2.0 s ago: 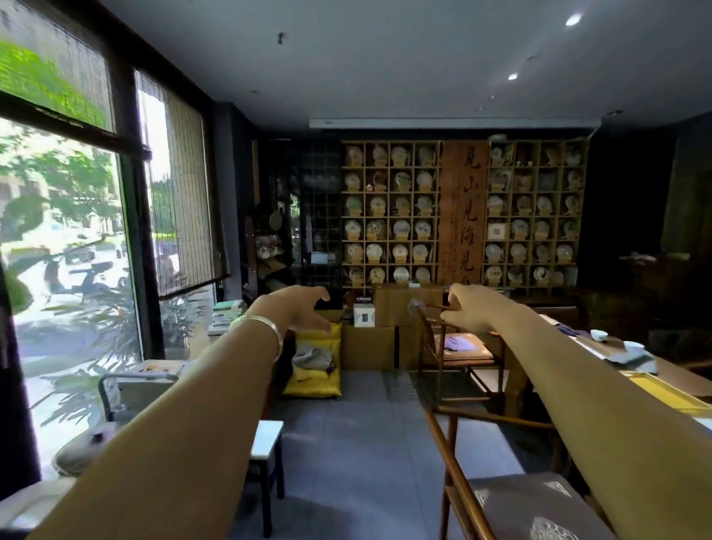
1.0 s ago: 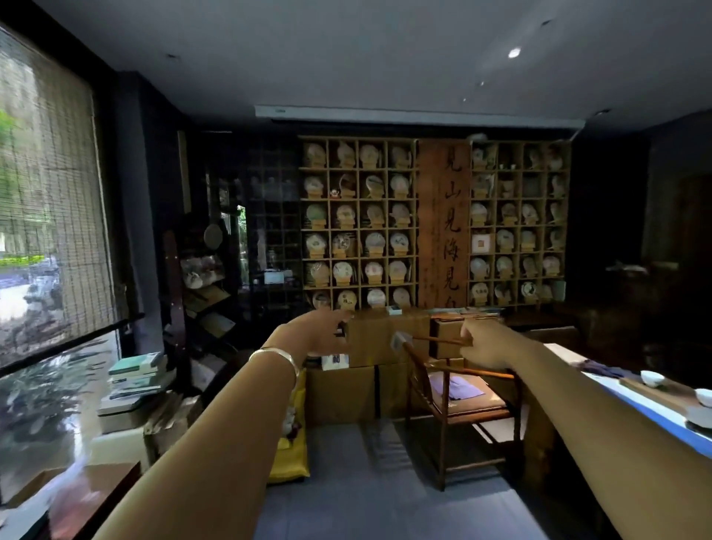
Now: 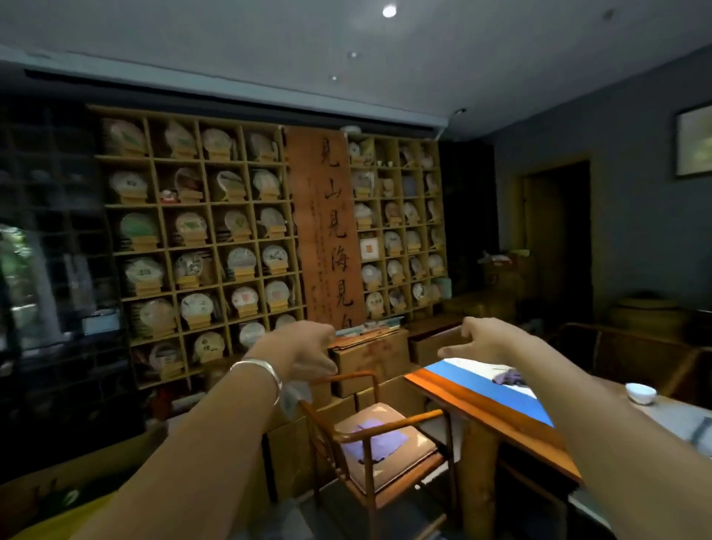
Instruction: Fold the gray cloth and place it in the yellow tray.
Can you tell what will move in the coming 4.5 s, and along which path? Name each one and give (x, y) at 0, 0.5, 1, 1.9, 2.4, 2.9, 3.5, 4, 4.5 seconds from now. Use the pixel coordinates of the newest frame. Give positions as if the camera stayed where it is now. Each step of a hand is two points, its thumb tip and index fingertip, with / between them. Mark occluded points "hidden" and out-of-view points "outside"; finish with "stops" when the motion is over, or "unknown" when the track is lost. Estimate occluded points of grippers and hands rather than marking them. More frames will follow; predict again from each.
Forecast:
gray cloth with scalloped edges: (690, 426) (690, 426) (690, 426) (690, 426) (690, 426) (680, 422) (684, 419) (669, 396) (639, 363)
left hand: (338, 370)/(337, 340) (478, 328)/(480, 314) (535, 303)/(546, 291) (636, 295)/(641, 288) (649, 365)/(656, 361) (658, 429)/(662, 419) (649, 420)/(654, 418) (629, 381)/(639, 380) (607, 335)/(604, 346)
right hand: (435, 351)/(458, 335) (563, 328)/(577, 327) (592, 309)/(613, 303) (690, 298)/(710, 297) (686, 380)/(700, 381) (674, 440)/(689, 437) (686, 428)/(692, 428) outside (695, 369)/(692, 367)

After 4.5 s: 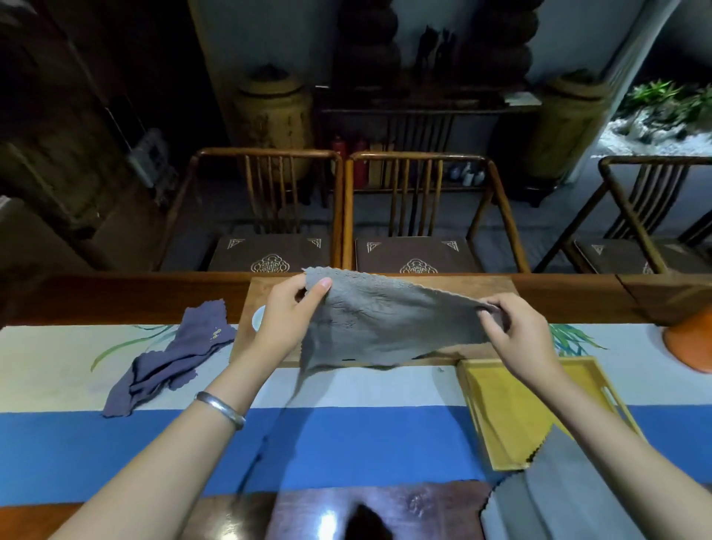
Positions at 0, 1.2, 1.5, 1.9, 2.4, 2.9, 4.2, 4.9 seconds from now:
gray cloth with scalloped edges: (392, 321) (337, 500) (339, 486) (339, 484) (338, 483) (340, 482) (338, 485) (331, 485)
left hand: (327, 279)/(320, 297) (261, 501)/(256, 528) (267, 453)/(262, 473) (270, 441)/(264, 452) (244, 457)/(241, 467) (260, 531)/(267, 520) (264, 461)/(255, 474) (246, 474)/(234, 487)
right hand: (484, 314)/(480, 311) (413, 531)/(412, 528) (403, 451)/(410, 464) (402, 441)/(412, 448) (411, 469)/(423, 477) (408, 530)/(406, 513) (413, 463)/(423, 474) (414, 465)/(417, 464)

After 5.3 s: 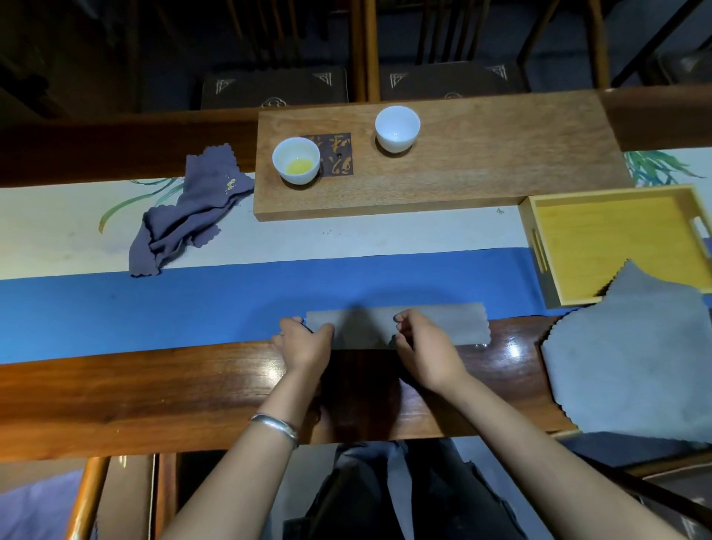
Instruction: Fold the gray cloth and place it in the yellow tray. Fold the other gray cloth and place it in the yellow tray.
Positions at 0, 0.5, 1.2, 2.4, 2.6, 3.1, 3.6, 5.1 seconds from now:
gray cloth with scalloped edges: (396, 326) (425, 321) (448, 329) (621, 222) (604, 220) (583, 215) (590, 216) (590, 216)
left hand: (328, 327)/(305, 322) (395, 294)/(380, 275) (418, 318)/(390, 311) (574, 218)/(563, 223) (558, 219)/(546, 222) (542, 217)/(544, 215) (547, 218)/(549, 224) (639, 363)/(637, 351)
right hand: (399, 334)/(398, 320) (415, 297)/(411, 318) (475, 331)/(495, 344) (656, 226)/(685, 235) (638, 223)/(665, 227) (610, 215)/(616, 219) (653, 221)/(655, 228) outside

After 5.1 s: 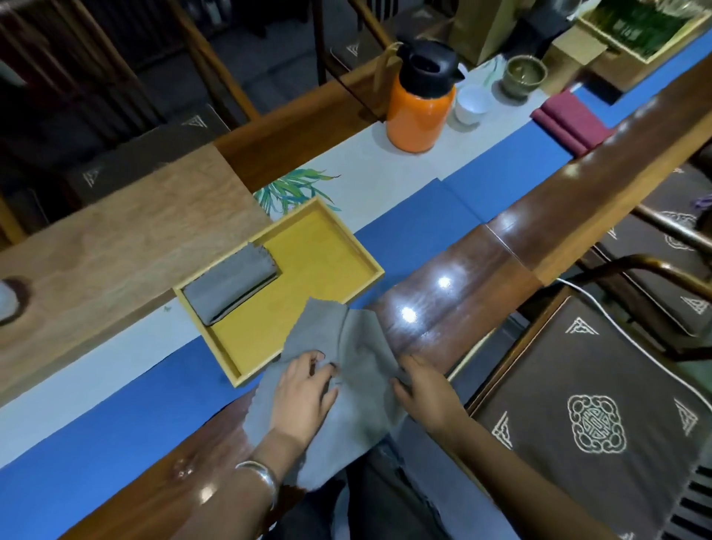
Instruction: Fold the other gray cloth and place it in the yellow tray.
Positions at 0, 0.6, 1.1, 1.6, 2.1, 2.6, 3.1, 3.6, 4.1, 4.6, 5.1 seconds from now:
gray cloth with scalloped edges: (332, 387) (295, 406) outside outside outside outside outside outside (35, 539) (75, 490) (65, 496)
left hand: (335, 390)/(333, 376) (264, 374)/(267, 372) outside outside outside outside outside outside outside outside outside
right hand: (393, 378)/(400, 377) (331, 370)/(329, 360) outside outside outside outside outside outside (110, 494)/(115, 512) (123, 407)/(139, 409) (145, 405)/(158, 405)

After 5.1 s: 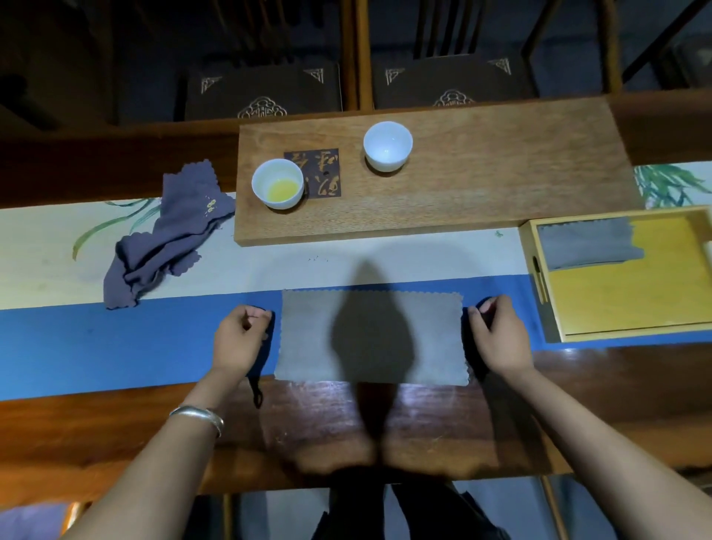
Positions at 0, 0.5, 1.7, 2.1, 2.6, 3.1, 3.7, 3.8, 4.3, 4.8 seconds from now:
gray cloth with scalloped edges: (372, 337) (371, 336) (375, 383) (374, 383) (372, 385) (365, 381) (370, 397) (385, 403) (444, 396) (433, 399)
left hand: (265, 315)/(264, 323) (294, 382)/(298, 366) (289, 358)/(282, 375) (290, 354)/(278, 371) (274, 386)/(270, 406) (301, 371)/(279, 360) (320, 391)/(306, 380) (351, 394)/(333, 388) (442, 418)/(433, 395) (412, 387)/(392, 372)
right hand: (472, 308)/(484, 315) (451, 388)/(455, 365) (464, 367)/(471, 381) (468, 371)/(477, 379) (482, 385)/(492, 388) (443, 374)/(469, 357) (387, 395)/(381, 387) (401, 390)/(389, 385) (455, 395)/(459, 416) (456, 398)/(485, 404)

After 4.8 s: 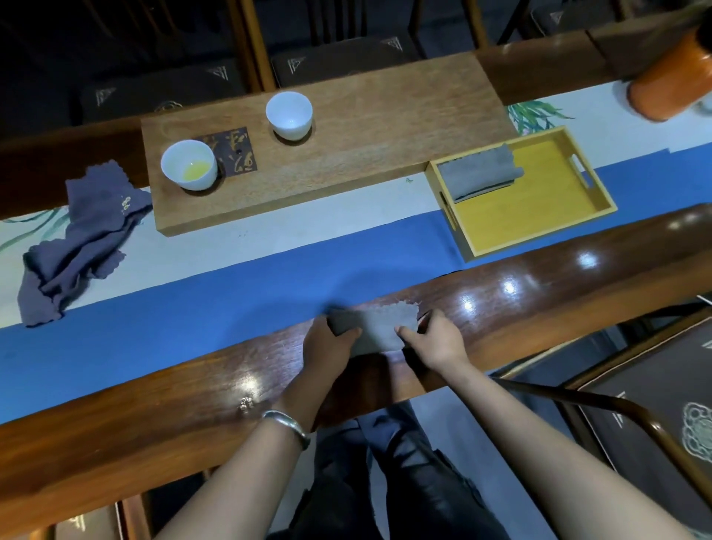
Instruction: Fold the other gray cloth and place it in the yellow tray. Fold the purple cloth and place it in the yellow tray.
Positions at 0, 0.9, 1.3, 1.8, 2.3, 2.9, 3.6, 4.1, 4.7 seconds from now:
gray cloth with scalloped edges: (376, 328) (537, 223) (556, 175) (530, 186) (530, 183) (533, 188) hidden hidden hidden
purple cloth with gold mark: (81, 241) (81, 241) (81, 241) (81, 241) (81, 241) (81, 241) (81, 241) (117, 237) (113, 261)
left hand: (357, 326)/(339, 319) (479, 224)/(476, 227) (491, 196)/(491, 201) (476, 209)/(471, 202) (471, 204)/(467, 201) (307, 241)/(292, 242) outside (19, 285)/outside outside
right hand: (398, 325)/(425, 325) (549, 227)/(545, 231) (554, 186)/(570, 190) (521, 202)/(524, 205) (523, 187)/(537, 188) (389, 201)/(384, 184) (90, 259)/(92, 243) (80, 236)/(83, 221) (36, 242)/(53, 240)

